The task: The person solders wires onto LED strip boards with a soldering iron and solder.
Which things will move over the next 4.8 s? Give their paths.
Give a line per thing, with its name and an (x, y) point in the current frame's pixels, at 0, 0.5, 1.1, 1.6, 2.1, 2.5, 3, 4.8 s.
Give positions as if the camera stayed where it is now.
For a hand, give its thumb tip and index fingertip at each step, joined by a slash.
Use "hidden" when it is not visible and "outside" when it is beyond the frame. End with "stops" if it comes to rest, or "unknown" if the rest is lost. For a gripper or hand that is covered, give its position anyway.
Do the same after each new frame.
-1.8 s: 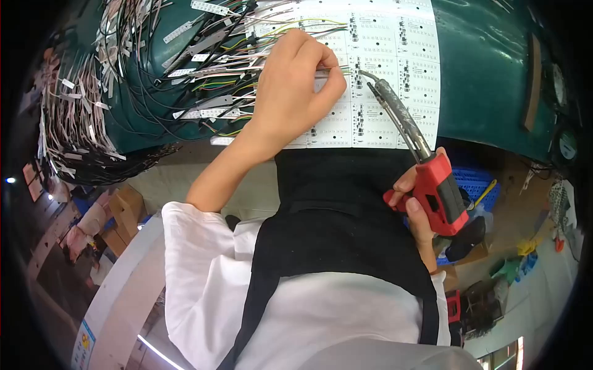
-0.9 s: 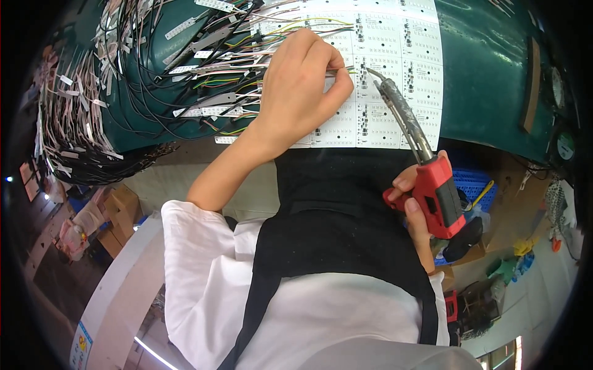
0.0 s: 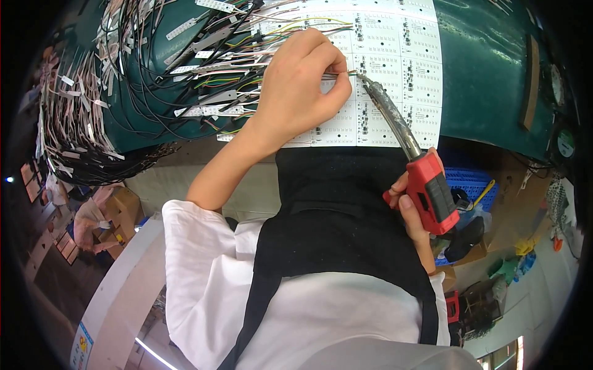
red soldering gun: (423, 166) (427, 165) (425, 162) (431, 168) (427, 167) (421, 163) (447, 166) (496, 172)
black cable with coloured wire ends: (331, 75) (332, 76) (335, 75) (334, 74) (330, 75) (331, 75) (328, 69) (310, 69)
right hand: (401, 196)/(421, 149) (402, 195)/(425, 146) (402, 192)/(427, 141) (404, 193)/(425, 143) (403, 196)/(425, 144) (401, 190)/(419, 144) (424, 197)/(452, 142) (472, 192)/(496, 149)

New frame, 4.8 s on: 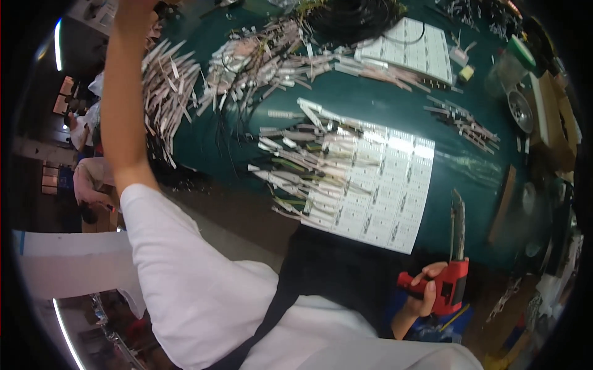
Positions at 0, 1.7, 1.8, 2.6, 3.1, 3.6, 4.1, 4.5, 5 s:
red soldering gun: (456, 268) (409, 281) (411, 281) (414, 268) (419, 268) (397, 289) (393, 292) (397, 293) (413, 280)
black cable with coloured wire ends: hidden (345, 211) (346, 211) (372, 252) (348, 217) (352, 220) (350, 223) (354, 221) (352, 226)
right hand: (434, 281)/(459, 254) (392, 299)/(417, 265) (393, 299)/(417, 266) (387, 259)/(428, 248) (391, 278)/(427, 253) (378, 304)/(402, 274) (375, 305)/(398, 279) (379, 304)/(401, 279) (395, 298)/(418, 269)

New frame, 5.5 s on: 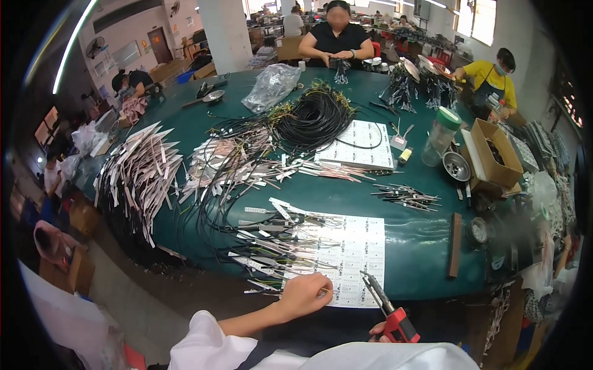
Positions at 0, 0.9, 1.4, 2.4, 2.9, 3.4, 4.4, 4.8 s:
red soldering gun: (394, 318) (397, 318) (402, 323) (380, 328) (380, 331) (392, 330) (380, 330) (380, 328)
black cable with coloured wire ends: (324, 290) (323, 289) (326, 277) (332, 276) (332, 277) (332, 278) (327, 283) (326, 283)
left hand: (330, 293)/(328, 290) (329, 291)/(327, 287) (330, 280)/(327, 279) (332, 282)/(329, 279) (332, 281)/(329, 278) (333, 281)/(329, 277) (330, 280)/(327, 278) (329, 279)/(327, 277)
right hand: (380, 337)/(386, 317) (386, 335)/(396, 310) (390, 340)/(401, 312) (365, 344)/(383, 318) (364, 344)/(386, 320) (378, 344)/(395, 319) (366, 343)/(386, 320) (368, 342)/(387, 318)

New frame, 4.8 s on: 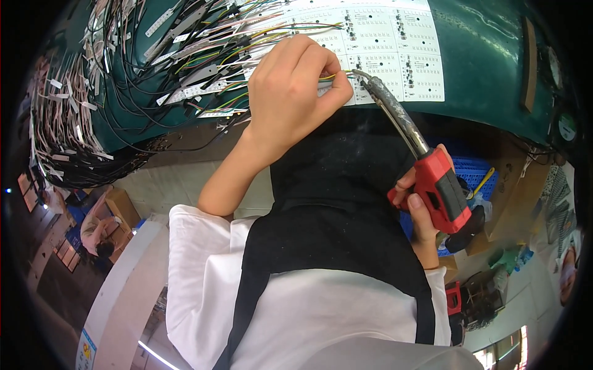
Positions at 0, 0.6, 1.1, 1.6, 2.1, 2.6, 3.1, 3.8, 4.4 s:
red soldering gun: (430, 165) (480, 170) (507, 149) (534, 110) (535, 109) (532, 104) (544, 118) (476, 125) (435, 134)
black cable with coloured wire ends: (328, 78) (329, 78) (321, 106) (298, 112) stops
black LED strip with pale leads: hidden hidden hidden hidden outside outside outside (364, 117) (314, 25)
left hand: (330, 70)/(326, 70) (329, 70)/(326, 70) (329, 106)/(325, 102) outside outside outside outside (395, 136)/(396, 130) (324, 23)/(320, 17)
right hand: (413, 196)/(437, 141) (459, 198)/(482, 138) (492, 176)/(498, 128) (526, 130)/(530, 82) (528, 130)/(532, 83) (521, 128)/(525, 83) (534, 147)/(539, 97) (413, 149)/(474, 95) (414, 163)/(437, 112)

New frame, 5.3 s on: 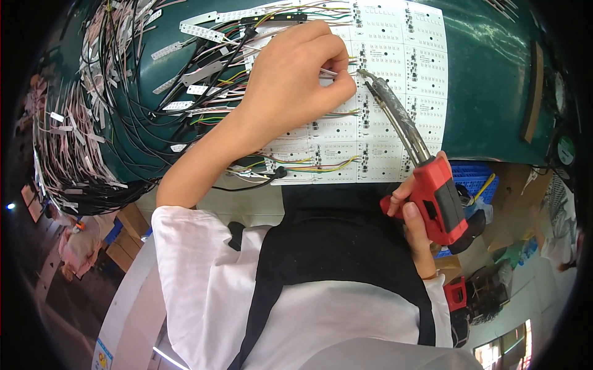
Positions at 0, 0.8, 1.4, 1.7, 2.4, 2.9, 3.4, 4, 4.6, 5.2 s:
red soldering gun: (430, 174) (499, 196) (496, 210) (490, 201) (433, 207) (426, 205) (424, 207) (415, 210) (472, 216) (479, 223)
black LED strip with pale leads: (326, 73) (301, 71) (281, 70) stops
left hand: (334, 72)/(333, 64) (360, 52)/(352, 47) unknown
right hand: (407, 202)/(429, 151) (478, 217)/(506, 175) (474, 228)/(503, 189) (471, 227)/(487, 177) (414, 235)/(437, 178) (408, 230)/(428, 178) (404, 230)/(424, 184) (398, 227)/(418, 188) (450, 239)/(485, 188) (462, 241)/(490, 197)

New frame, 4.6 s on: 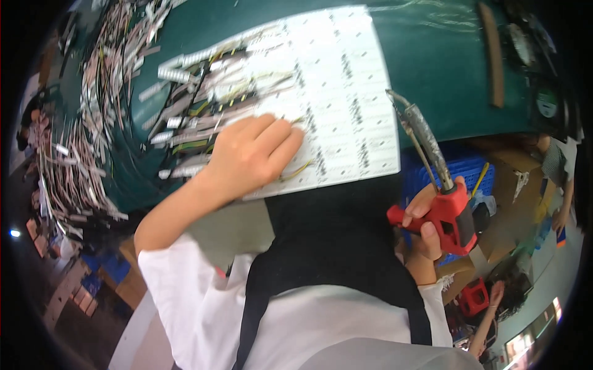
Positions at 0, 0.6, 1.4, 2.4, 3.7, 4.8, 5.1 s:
red soldering gun: (448, 199) (461, 205) (410, 226) (403, 230) (461, 90) (467, 94) (466, 94)
left hand: (282, 143)/(286, 137) outside (297, 180)/(307, 175) (300, 178)/(309, 175) (306, 180)/(305, 176) stops
right hand: (428, 227)/(458, 168) (444, 228)/(469, 177) (399, 249)/(406, 203) (391, 251)/(401, 210) (463, 118)/(450, 85) (466, 123)/(455, 90) (464, 121)/(452, 87)

